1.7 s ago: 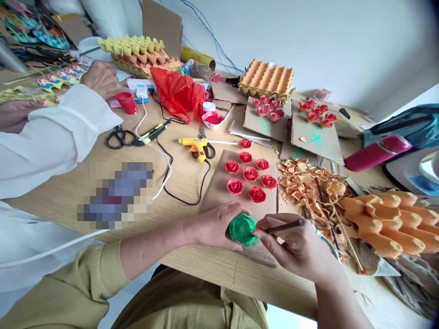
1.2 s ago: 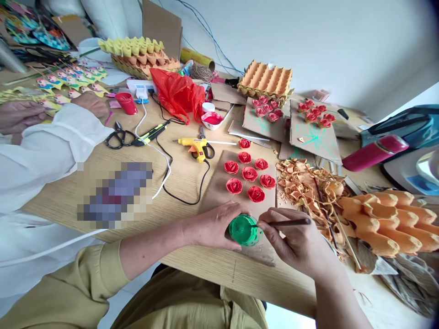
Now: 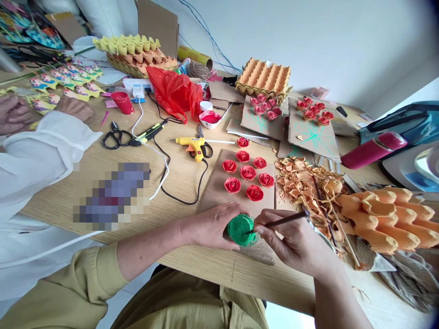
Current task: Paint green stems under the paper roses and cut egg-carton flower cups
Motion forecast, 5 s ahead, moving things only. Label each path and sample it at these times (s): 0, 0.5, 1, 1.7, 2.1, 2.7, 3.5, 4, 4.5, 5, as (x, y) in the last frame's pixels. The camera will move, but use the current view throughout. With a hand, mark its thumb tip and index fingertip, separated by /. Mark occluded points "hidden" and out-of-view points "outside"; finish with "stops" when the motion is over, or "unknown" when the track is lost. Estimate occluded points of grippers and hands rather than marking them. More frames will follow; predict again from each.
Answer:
right hand: (258, 230)/(258, 240) (254, 235)/(253, 244) (257, 226)/(257, 236) (258, 224)/(253, 228) (256, 224)/(252, 230) (256, 222)/(255, 231) (254, 230)/(251, 238) (252, 239)/(251, 248) (258, 232)/(257, 243) (256, 229)/(257, 239)

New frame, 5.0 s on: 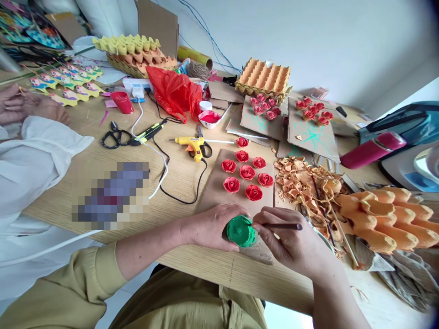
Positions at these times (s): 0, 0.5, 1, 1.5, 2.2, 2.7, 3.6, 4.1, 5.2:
long dark paintbrush: (276, 226) (267, 229) (273, 219) (280, 225) (285, 223) (285, 226) (289, 222) (280, 223) (277, 225)
right hand: (255, 228)/(256, 238) (250, 237)/(253, 248) (251, 226)/(250, 236) (259, 231)/(257, 239) (260, 228)/(255, 233) (257, 230)/(254, 237) (259, 227)/(254, 232) (259, 229)/(256, 238) (252, 232)/(249, 240)

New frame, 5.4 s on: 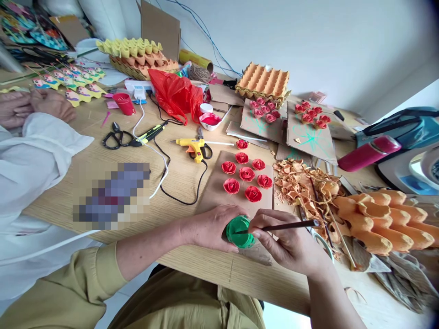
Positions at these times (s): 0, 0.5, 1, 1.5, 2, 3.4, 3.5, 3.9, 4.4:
small cup of green paint: (240, 231) (241, 232) (241, 230) (231, 234) (224, 238) (230, 228) (230, 223) (217, 170) (215, 172)
long dark paintbrush: (277, 228) (275, 220) (289, 228) (293, 267) (312, 274) (308, 281) (377, 324) (299, 219) (267, 208)
left hand: (236, 250)/(248, 225) (237, 252)/(248, 222) (237, 252)/(251, 219) (225, 250)/(244, 224) (219, 258)/(234, 226) (228, 253)/(238, 218) (227, 247)/(237, 211) (222, 180)/(218, 156) (218, 185)/(216, 159)
right hand: (252, 232)/(249, 240) (256, 225)/(254, 232) (270, 231)/(265, 241) (261, 261)/(255, 267) (269, 255)/(257, 255) (279, 273)/(263, 269) (307, 276)/(288, 267) (278, 207)/(271, 203) (258, 201)/(250, 196)

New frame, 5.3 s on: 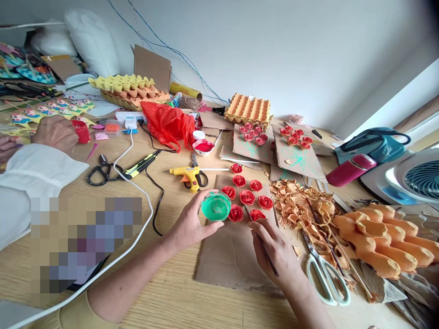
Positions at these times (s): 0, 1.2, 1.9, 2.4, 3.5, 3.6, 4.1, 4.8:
small cup of green paint: (216, 207) (218, 209) (226, 223) (225, 224) (222, 217) stops
long dark paintbrush: (261, 240) (291, 288) (291, 290) (291, 283) (308, 243) (290, 240) (267, 236) (292, 281)
left hand: (221, 221)/(217, 194) (222, 223)/(220, 195) (223, 237)/(233, 206) (220, 238)/(234, 209) (223, 228)/(229, 201) stops
right hand: (256, 238)/(245, 228) (272, 283)/(267, 293) (261, 266)/(248, 260) (258, 261)/(248, 260) (285, 233)/(277, 230) (273, 231)/(265, 228) (259, 231)/(251, 226) (272, 275)/(265, 281)

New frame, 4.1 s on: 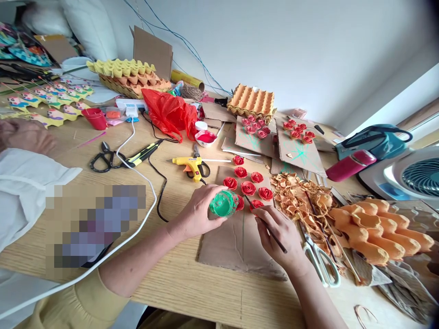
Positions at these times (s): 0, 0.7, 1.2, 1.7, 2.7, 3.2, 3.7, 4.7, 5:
small cup of green paint: (223, 204) (222, 203) (223, 203) (224, 205) (230, 215) (226, 208) (227, 208) (231, 217) (230, 215)
long dark paintbrush: (266, 224) (289, 263) (279, 228) (290, 261) (308, 258) (287, 240) (291, 267) (286, 247) (314, 256)
left hand: (223, 215)/(229, 190) (224, 215)/(228, 190) (224, 215)/(229, 190) (225, 217)/(232, 192) (225, 228)/(237, 203) (224, 219)/(232, 196) (227, 219)/(233, 197) (226, 229)/(239, 205) (225, 228)/(239, 203)
right hand: (259, 220)/(251, 215) (271, 258)/(264, 263) (266, 225)/(259, 225) (272, 263)/(269, 276) (275, 248)/(265, 247) (269, 237)/(263, 237) (272, 266)/(266, 276) (259, 241)/(254, 242) (271, 242)/(264, 241)

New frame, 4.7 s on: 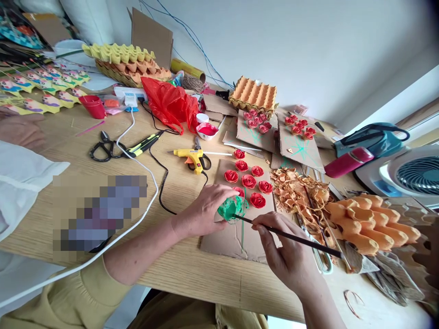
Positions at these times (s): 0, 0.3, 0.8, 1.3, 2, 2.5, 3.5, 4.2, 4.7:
small cup of green paint: (232, 207) (231, 206) (224, 193) (218, 184) (219, 183) (219, 184) (226, 193) (228, 198) (223, 191)
long dark paintbrush: (285, 235) (312, 242) (336, 238) (266, 171) (255, 175) (259, 183) (351, 236) (318, 227) (287, 211)
left hand: (227, 219)/(240, 196) (226, 218)/(240, 194) (223, 204)/(229, 181) (219, 196)/(220, 172) (220, 196)/(220, 170) (220, 195)/(221, 170) (224, 205)/(230, 181) (225, 210)/(236, 186) (223, 202)/(228, 179)
right hand: (260, 229)/(255, 230) (271, 230)/(265, 229) (302, 223)/(290, 220) (258, 171)/(254, 173) (248, 175)/(245, 176) (250, 182)/(245, 185) (298, 221)/(287, 217) (276, 215)/(269, 214) (270, 206)/(263, 207)

